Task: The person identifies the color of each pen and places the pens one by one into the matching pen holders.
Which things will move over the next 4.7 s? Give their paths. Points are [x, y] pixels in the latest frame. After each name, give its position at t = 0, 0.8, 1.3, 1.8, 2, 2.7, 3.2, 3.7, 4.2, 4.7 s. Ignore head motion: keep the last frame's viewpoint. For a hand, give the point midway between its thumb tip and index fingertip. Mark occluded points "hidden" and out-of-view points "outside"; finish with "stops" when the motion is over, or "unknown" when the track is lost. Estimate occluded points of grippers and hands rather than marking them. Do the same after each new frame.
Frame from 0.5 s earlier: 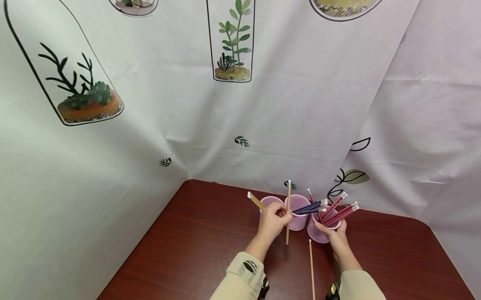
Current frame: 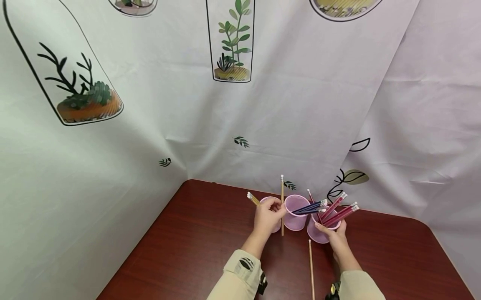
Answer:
yellow pencil with white eraser: [283, 206] [264, 195] [261, 206] hidden hidden hidden hidden hidden hidden hidden
left hand: [281, 209] [261, 197] [255, 204] [254, 205] [254, 206] [256, 211] [256, 213] [291, 235] [312, 267] [310, 268]

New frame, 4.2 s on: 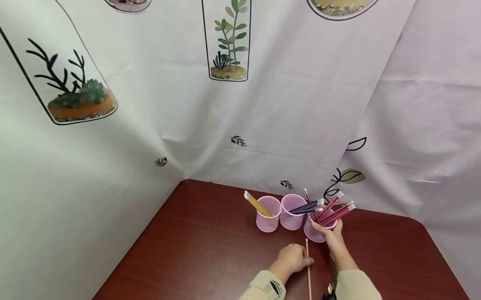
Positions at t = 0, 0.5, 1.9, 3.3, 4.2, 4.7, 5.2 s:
yellow pencil with white eraser: [309, 272] [308, 271] [300, 264] [296, 226] [277, 200] [265, 194] hidden
left hand: [309, 266] [307, 267] [302, 260] [296, 224] [273, 196] [258, 191] unknown

